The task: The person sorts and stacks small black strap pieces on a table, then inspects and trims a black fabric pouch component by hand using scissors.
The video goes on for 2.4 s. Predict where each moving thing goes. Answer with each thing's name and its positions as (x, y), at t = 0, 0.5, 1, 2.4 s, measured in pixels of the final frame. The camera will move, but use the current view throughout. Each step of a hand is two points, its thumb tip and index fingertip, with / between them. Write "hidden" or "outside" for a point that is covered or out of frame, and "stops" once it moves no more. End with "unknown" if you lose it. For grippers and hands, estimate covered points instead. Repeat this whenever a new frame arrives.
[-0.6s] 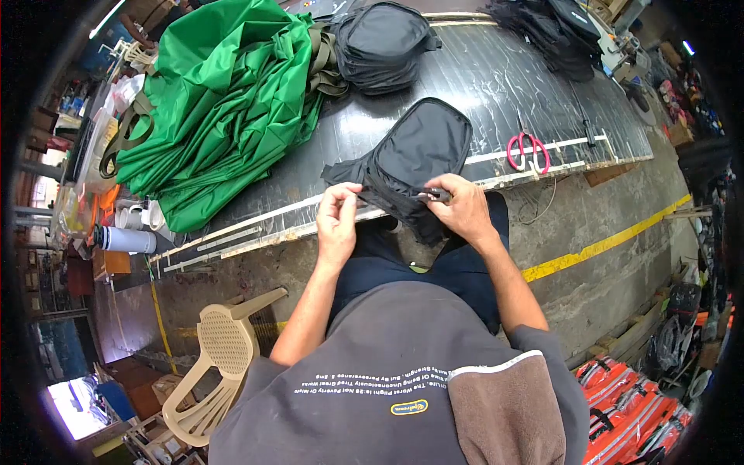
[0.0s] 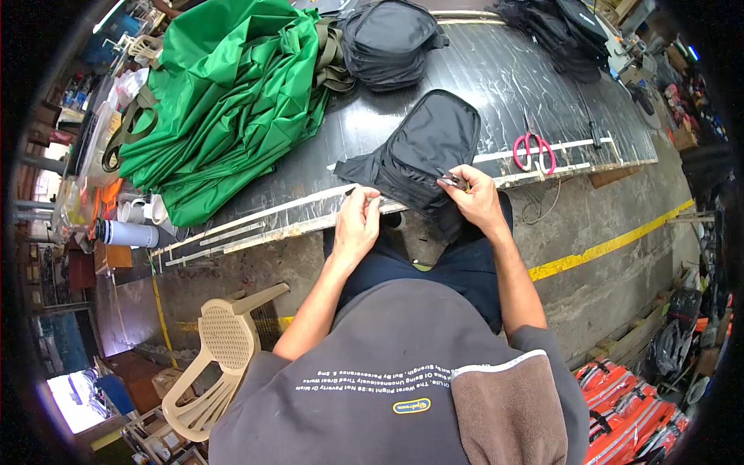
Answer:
small thread snips: (456, 181) (440, 208) (413, 215) (460, 199)
left hand: (377, 201)/(374, 195) (386, 202)/(385, 197) (386, 200)/(385, 199) (304, 189)/(307, 181)
right hand: (441, 184)/(449, 179) (425, 206)/(437, 196) (405, 213)/(417, 211) (443, 195)/(453, 180)

